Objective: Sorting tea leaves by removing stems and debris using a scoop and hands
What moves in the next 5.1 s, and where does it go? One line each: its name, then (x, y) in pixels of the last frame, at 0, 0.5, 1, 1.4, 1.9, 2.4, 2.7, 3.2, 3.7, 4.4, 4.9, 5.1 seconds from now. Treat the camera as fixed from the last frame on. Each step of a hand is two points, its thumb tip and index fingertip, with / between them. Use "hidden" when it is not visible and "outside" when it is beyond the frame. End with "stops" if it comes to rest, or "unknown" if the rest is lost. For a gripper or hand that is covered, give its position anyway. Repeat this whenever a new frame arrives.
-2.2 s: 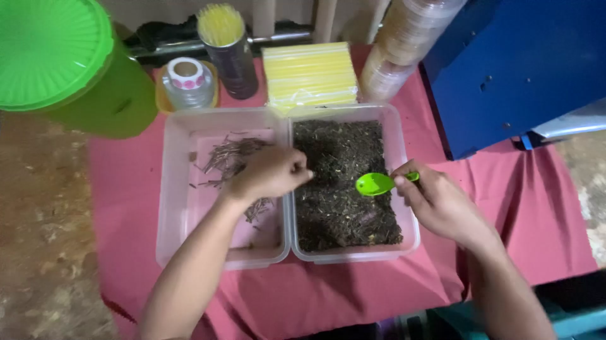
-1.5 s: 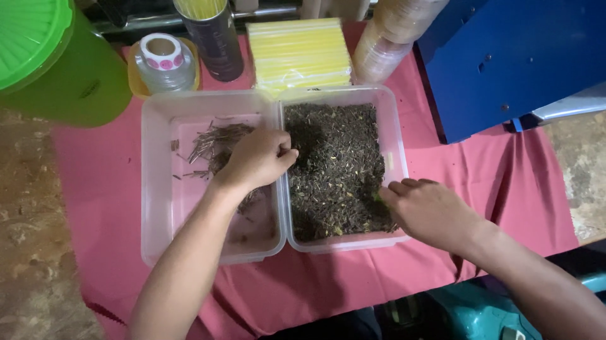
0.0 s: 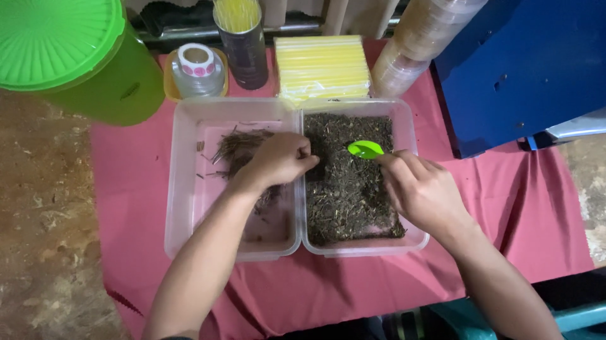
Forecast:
green plastic scoop: (370, 150) (379, 163) (380, 164) (386, 150) (385, 143) (379, 145) (379, 141) (385, 134) (381, 137) (385, 142) (387, 144) (384, 156)
left hand: (315, 159)/(304, 160) (323, 162)/(323, 160) (335, 173)/(335, 168) (333, 164)/(334, 161) (334, 156)/(337, 156) (329, 148)/(331, 151) (306, 164)/(303, 173) (299, 167)/(296, 171) (341, 153)/(339, 152) (334, 137)/(338, 136) (335, 152)/(338, 142) (331, 145)/(334, 139)
right hand: (389, 171)/(382, 160) (398, 163)/(393, 162) (405, 165)/(396, 163) (411, 153)/(403, 149) (413, 148)/(405, 146) (400, 153)/(393, 151) (408, 153)/(395, 147) (411, 148)/(398, 141) (400, 150)/(395, 145) (404, 153)/(397, 150) (404, 152)/(398, 152) (406, 165)/(400, 165)

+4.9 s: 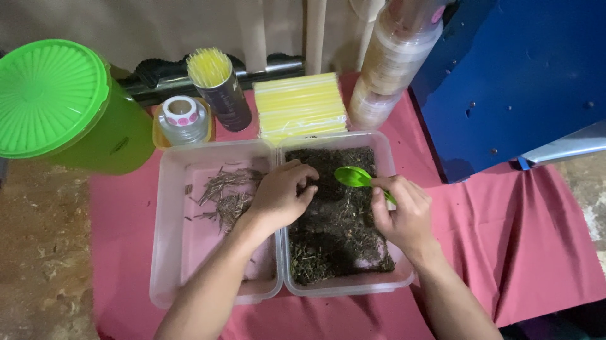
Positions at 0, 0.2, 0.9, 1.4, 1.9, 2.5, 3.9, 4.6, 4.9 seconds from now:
green plastic scoop: (360, 178) (357, 191) (365, 188) (347, 172) (342, 184) (340, 185) (338, 196) (341, 194) (343, 191)
left hand: (313, 188)/(315, 178) (308, 182)/(311, 175) (303, 179)/(304, 176) (302, 179)/(306, 172) (307, 181)/(307, 178) (310, 186)/(309, 188) (299, 202)/(302, 195) (310, 198)/(309, 191) (312, 190)/(314, 185)
right hand: (377, 186)/(372, 186) (379, 199)/(374, 199) (385, 187)/(381, 187) (366, 180)/(360, 173) (365, 184)/(357, 177) (361, 191)/(356, 184) (353, 199)/(350, 194) stops

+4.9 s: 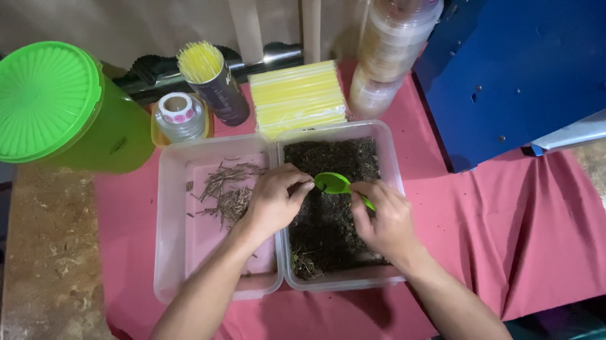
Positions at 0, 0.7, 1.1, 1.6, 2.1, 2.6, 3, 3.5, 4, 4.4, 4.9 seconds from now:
green plastic scoop: (339, 185) (340, 184) (340, 186) (349, 179) (358, 184) (377, 201) (366, 200) (378, 208) (377, 194) (369, 189) (352, 184)
left hand: (309, 184)/(312, 179) (308, 183)/(309, 181) (274, 189)/(273, 194) (244, 213)/(243, 200) (252, 212)/(251, 202) (303, 185)/(302, 186) (302, 185)/(302, 187) (306, 187)/(299, 190) (305, 189)/(300, 192) stops
right hand: (351, 193)/(349, 190) (354, 191)/(354, 191) (353, 189)/(356, 190) (365, 182)/(363, 182) (376, 186)/(374, 184) (395, 196)/(394, 195) (378, 194)/(375, 190) (389, 200)/(390, 198) (391, 193)/(391, 187) (384, 188)/(382, 187) (371, 189)/(363, 188)

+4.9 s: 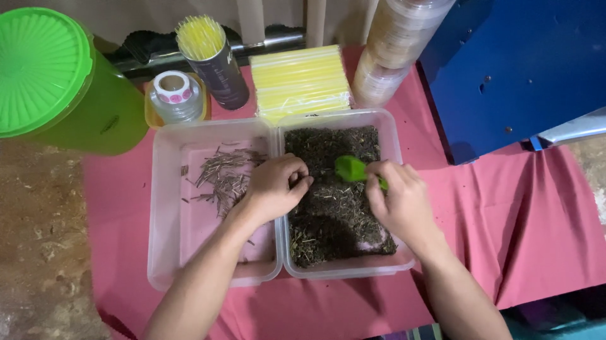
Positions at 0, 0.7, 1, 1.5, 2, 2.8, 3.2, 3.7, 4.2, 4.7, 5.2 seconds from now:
green plastic scoop: (356, 171) (361, 185) (359, 188) (361, 190) (356, 194) (343, 184) (351, 179) (349, 179) (365, 193) (358, 195) (356, 191)
left hand: (307, 179)/(304, 181) (311, 199)/(312, 175) (313, 180)/(308, 168) (310, 178)/(308, 169) (309, 177)/(310, 173) (315, 189)/(309, 185) (312, 188)/(312, 186) (311, 176)/(311, 179) (309, 177)/(303, 186) stops
right hand: (376, 177)/(367, 176) (378, 182)/(373, 186) (374, 184)/(371, 186) (377, 186)/(374, 188) (374, 188)/(367, 188) (364, 181)/(360, 184) (368, 186)/(365, 188) (370, 184)/(365, 187) (383, 189)/(377, 197) (375, 186)/(369, 191) (378, 184)/(369, 185)

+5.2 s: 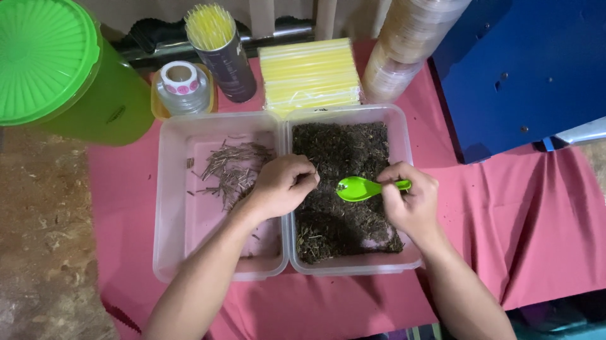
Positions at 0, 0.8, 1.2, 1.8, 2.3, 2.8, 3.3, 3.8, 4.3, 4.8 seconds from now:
green plastic scoop: (365, 189) (359, 184) (357, 184) (362, 178) (364, 177) (361, 178) (372, 199) (365, 197) (367, 181) (375, 181)
left hand: (315, 175)/(310, 187) (319, 189)/(318, 189) (324, 182)/(323, 182) (254, 188)/(250, 192) (318, 195)/(318, 188) (330, 202)/(327, 196) (337, 201)/(335, 196) (337, 202)/(330, 198) (318, 191)/(320, 191) (282, 189)/(281, 192)

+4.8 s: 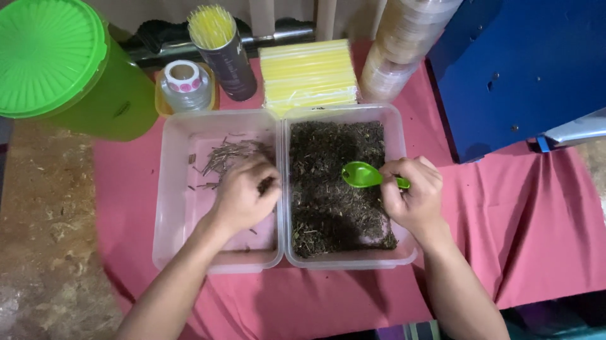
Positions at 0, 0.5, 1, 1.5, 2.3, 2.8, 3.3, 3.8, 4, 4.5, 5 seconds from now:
green plastic scoop: (368, 177) (377, 192) (371, 170) (360, 176) (378, 146) (372, 161) (358, 153) (389, 141) (381, 128) (394, 176) (374, 168)
left hand: (279, 185)/(278, 187) (257, 181)/(255, 182) (310, 162)/(307, 161) (307, 158)/(309, 159) (308, 161)/(310, 163) (309, 158)/(310, 159) (309, 161)/(310, 163) (309, 161)/(309, 163) (308, 161)/(309, 165) (309, 159)/(310, 164) (307, 154)/(309, 156)
right hand: (387, 170)/(382, 176) (391, 180)/(388, 179) (384, 168)/(383, 167) (372, 175)/(369, 176) (381, 160)/(379, 150) (378, 170)/(373, 165) (361, 163)/(354, 157) (396, 150)/(391, 144) (388, 143)/(380, 132) (385, 181)/(385, 183) (366, 165)/(372, 170)

